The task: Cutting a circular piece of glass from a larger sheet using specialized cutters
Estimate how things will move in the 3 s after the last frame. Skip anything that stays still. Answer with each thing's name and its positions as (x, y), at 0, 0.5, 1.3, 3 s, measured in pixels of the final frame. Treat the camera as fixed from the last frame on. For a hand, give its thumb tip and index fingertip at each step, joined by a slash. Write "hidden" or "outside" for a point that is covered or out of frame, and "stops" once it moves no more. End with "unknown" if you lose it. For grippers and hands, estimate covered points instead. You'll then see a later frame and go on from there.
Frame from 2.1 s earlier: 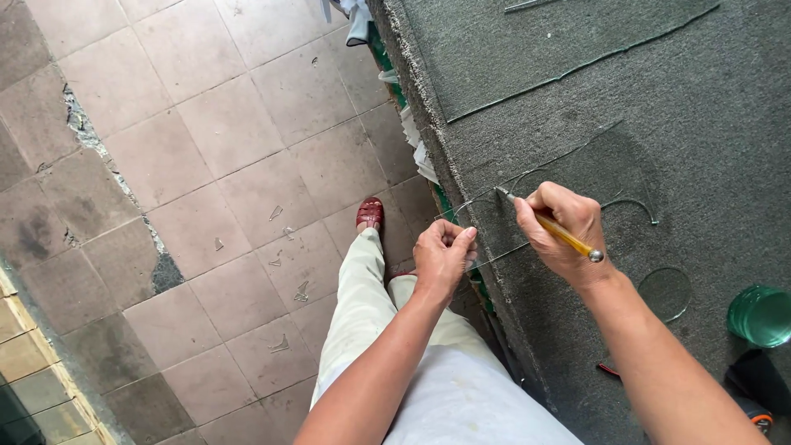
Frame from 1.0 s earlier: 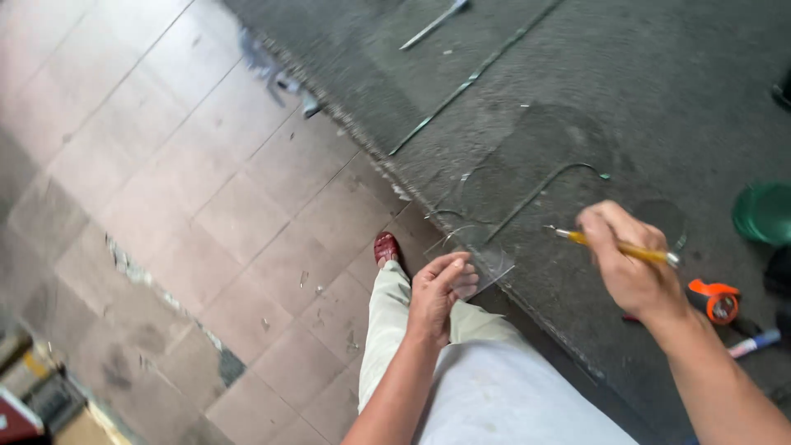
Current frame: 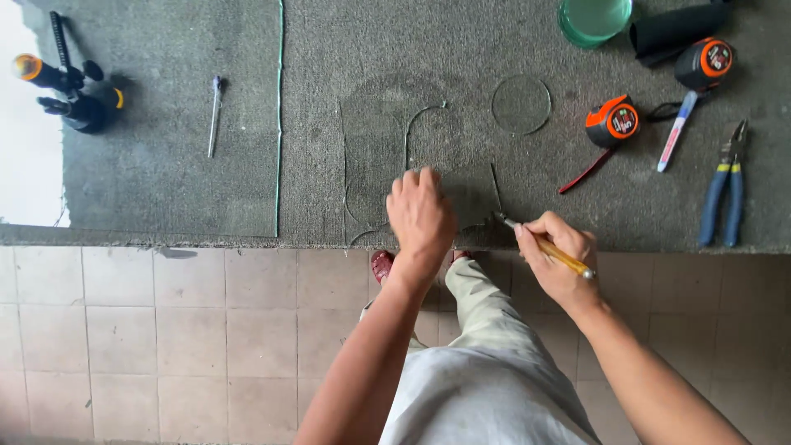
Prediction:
yellow-handled glass cutter: (548, 247) (531, 254) (562, 330) (636, 322)
small clear glass piece with round outline: (470, 198) (472, 193) (546, 305) (638, 315)
left hand: (446, 205)/(436, 186) (443, 173)/(440, 171) (502, 259)/(496, 263) (546, 283)/(545, 284)
right hand: (523, 226)/(527, 233) (508, 229)/(515, 241) (568, 346)/(557, 348) (638, 348)/(637, 336)

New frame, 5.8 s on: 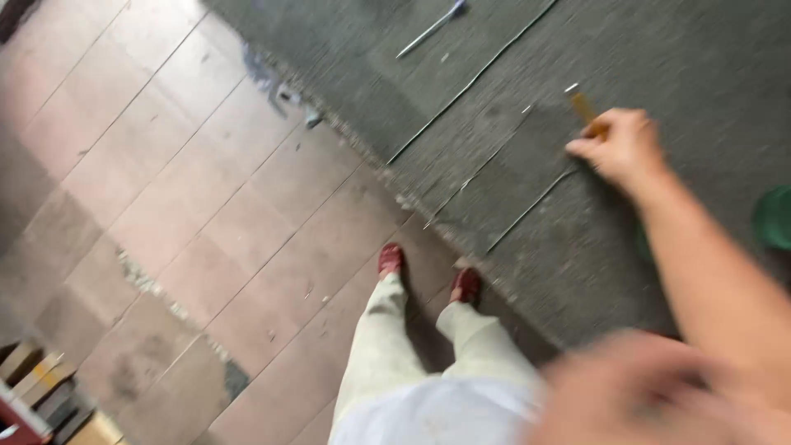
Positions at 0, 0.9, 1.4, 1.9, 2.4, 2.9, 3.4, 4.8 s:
yellow-handled glass cutter: (588, 117) (559, 203) (540, 212) (530, 226) (528, 232) (544, 248) (518, 230) (612, 341)
clear glass strip with curved notch: (509, 185) (481, 193) (483, 193) (483, 192) (484, 193) (484, 193) (481, 186) (494, 188)
small clear glass piece with round outline: hidden hidden hidden hidden hidden hidden (452, 235) (569, 252)
right hand: (577, 142)/(588, 130) (520, 212)/(517, 206) (505, 212)/(507, 216) (499, 222)/(505, 221) (498, 221)/(514, 230) (517, 236)/(534, 246) (533, 233)/(495, 193) (601, 314)/(604, 317)

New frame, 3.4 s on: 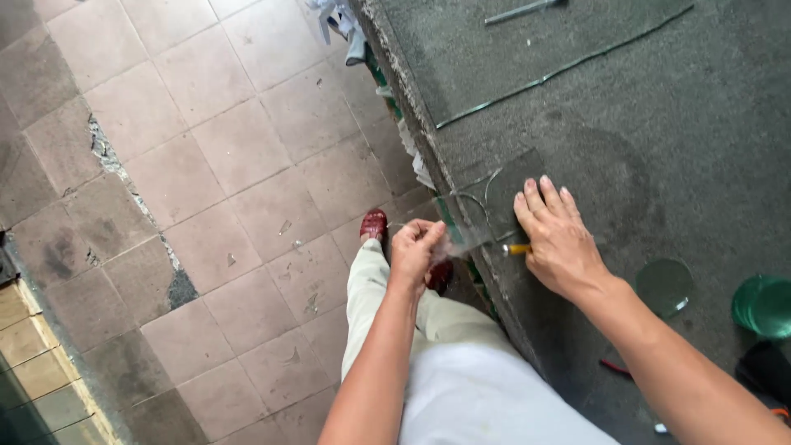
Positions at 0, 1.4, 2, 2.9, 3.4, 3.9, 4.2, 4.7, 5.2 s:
yellow-handled glass cutter: (529, 250) (582, 378) (550, 368) (503, 430) outside outside outside outside (501, 436)
small clear glass piece with round outline: (461, 232) (564, 284) (555, 284) (521, 363) (513, 435) outside outside (537, 433) (609, 302)
left hand: (444, 229)/(442, 235) (542, 260)/(547, 252) (552, 278)/(549, 247) (554, 345)/(554, 346) (533, 426)/(529, 423) outside outside (548, 420)/(539, 419) (606, 298)/(608, 300)
right hand: (542, 257)/(520, 207) (581, 351)/(582, 355) (556, 339)/(555, 353) (501, 444)/(485, 438) outside outside outside outside (492, 444)/(479, 438)

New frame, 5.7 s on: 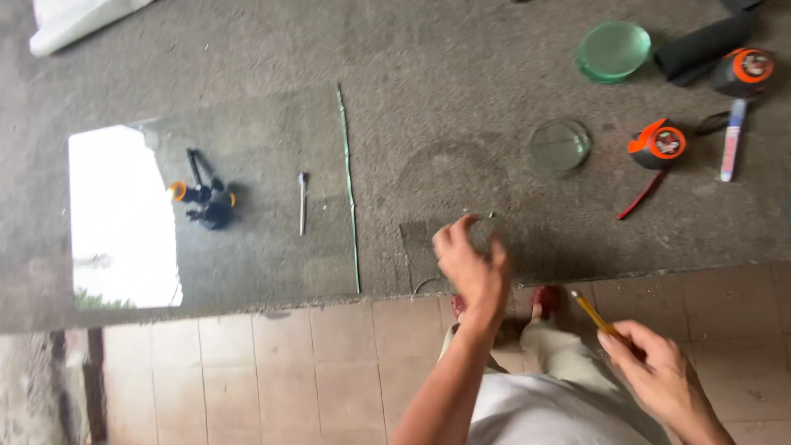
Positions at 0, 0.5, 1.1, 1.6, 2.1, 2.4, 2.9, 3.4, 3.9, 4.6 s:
yellow-handled glass cutter: (606, 328) (555, 252) (607, 222) (575, 253) (553, 245) (530, 238) (517, 250) (505, 261) (522, 265) (609, 285)
clear glass strip with curved notch: (430, 250) (436, 250) (441, 269) (447, 269) (442, 245) (444, 244) (445, 241) (448, 239) (452, 239) (456, 264)
left hand: (491, 237)/(472, 218) (439, 255)/(404, 266) (449, 292)/(443, 300) (446, 294)/(448, 300) (431, 254)/(412, 258) (427, 263)/(406, 268) (441, 254)/(412, 262) (442, 255)/(410, 260) (440, 252)/(407, 260) (453, 288)/(459, 282)
right hand: (604, 340)/(605, 352) (552, 263)/(553, 266) (588, 229)/(593, 250) (550, 261)/(548, 261) (530, 258)/(524, 252) (499, 245)/(503, 250) (487, 259)/(485, 255) (480, 265)/(486, 265) (494, 269)/(506, 266) (539, 299)/(530, 289)

